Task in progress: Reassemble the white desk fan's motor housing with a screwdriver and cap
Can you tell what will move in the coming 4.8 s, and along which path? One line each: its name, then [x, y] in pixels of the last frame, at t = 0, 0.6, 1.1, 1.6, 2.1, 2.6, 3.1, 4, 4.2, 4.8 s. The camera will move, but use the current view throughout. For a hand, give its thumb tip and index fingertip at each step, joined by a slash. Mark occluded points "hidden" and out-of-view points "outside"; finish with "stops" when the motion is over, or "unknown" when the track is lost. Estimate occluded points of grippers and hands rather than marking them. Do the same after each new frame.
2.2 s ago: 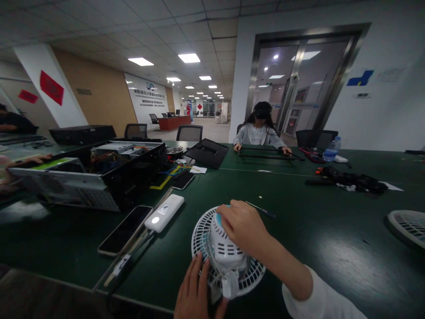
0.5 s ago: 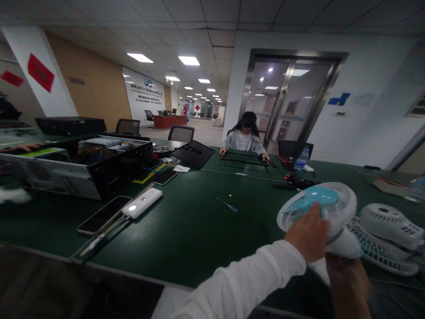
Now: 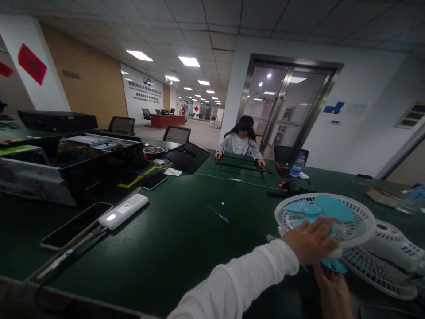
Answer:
white desk fan: [325, 229] [262, 204] [184, 252] [178, 251] [177, 252] [176, 255] [175, 255] [181, 243] [185, 236] [186, 236]
round blue cap: hidden hidden [276, 240] [265, 235] stops
small purple-handled screwdriver: [218, 214] [218, 214] [218, 214] [218, 214] [218, 214] hidden hidden [220, 186] [207, 186] [191, 198]
left hand: [332, 248]/[336, 245] [249, 206]/[238, 199] [164, 251]/[164, 241] [165, 245]/[161, 224] [188, 237]/[185, 214] [188, 237]/[184, 214] [188, 237]/[185, 214] [193, 226]/[187, 207] [197, 221]/[191, 203] [197, 221]/[191, 203]

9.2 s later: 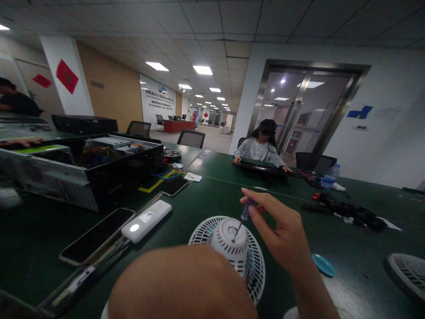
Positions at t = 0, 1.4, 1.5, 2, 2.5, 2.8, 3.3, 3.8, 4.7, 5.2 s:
white desk fan: [230, 253] [228, 261] stops
left hand: outside [226, 260]/[246, 228] [227, 261]/[244, 232] [227, 264]/[243, 235] [228, 264]/[243, 240] [224, 263]/[244, 230] [227, 260]/[243, 232] [229, 261]/[244, 235] [228, 260]/[244, 230] [230, 263]/[243, 238]
right hand: [250, 208]/[239, 191] [248, 210]/[239, 192] [246, 210]/[240, 196] [247, 210]/[237, 192] [244, 212]/[234, 196] [249, 213]/[237, 192] [245, 213]/[237, 197] [245, 207]/[236, 192] [248, 206]/[240, 192] [243, 213]/[232, 190]

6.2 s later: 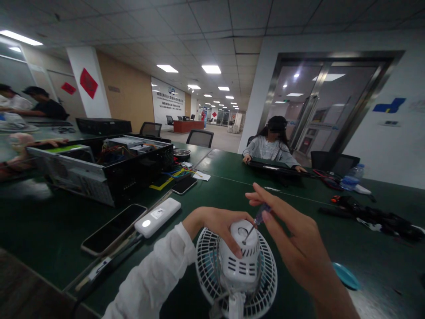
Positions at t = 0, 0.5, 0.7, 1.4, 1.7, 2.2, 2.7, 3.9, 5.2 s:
small purple-handled screwdriver: [256, 223] [251, 223] [253, 222] [255, 219] [256, 221] [259, 226] [253, 222] [259, 219] [267, 228]
right hand: [263, 211]/[251, 184] [253, 211]/[242, 194] [257, 211]/[247, 192] [259, 209]/[249, 185] [258, 211]/[250, 186] [264, 214]/[252, 181] [257, 217]/[245, 186] [261, 208]/[257, 187] [284, 220]/[281, 214]

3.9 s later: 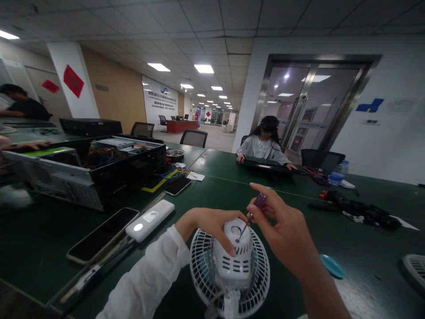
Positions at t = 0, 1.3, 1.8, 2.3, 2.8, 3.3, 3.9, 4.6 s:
round blue cap: [332, 266] [332, 266] [310, 259] [276, 250] [223, 234] [228, 231] [229, 231] [232, 230]
small purple-handled screwdriver: [250, 218] [258, 226] [258, 226] [258, 226] hidden hidden hidden hidden
left hand: [231, 259]/[249, 229] [229, 260]/[248, 227] [230, 260]/[248, 226] [231, 259]/[248, 225] [228, 259]/[248, 220] [226, 259]/[245, 228] [223, 266]/[246, 239] [228, 260]/[255, 231]
right hand: [252, 206]/[248, 186] [277, 217]/[274, 211] unknown

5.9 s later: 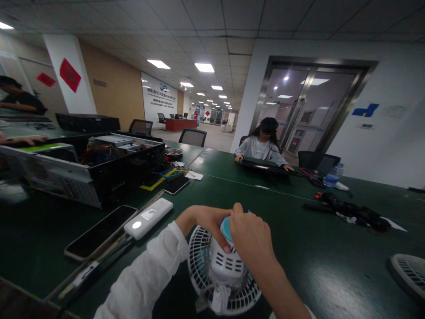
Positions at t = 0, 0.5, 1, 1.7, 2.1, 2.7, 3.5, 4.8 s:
left hand: [225, 260]/[246, 236] [226, 256]/[245, 228] [227, 259]/[247, 232] [236, 241]/[241, 218] unknown
right hand: [237, 213]/[235, 216] [253, 232]/[237, 222] [245, 215]/[234, 217] [236, 234]/[227, 234] [235, 233]/[226, 231] [238, 232]/[228, 229] [234, 220]/[234, 218] [237, 214]/[233, 215]

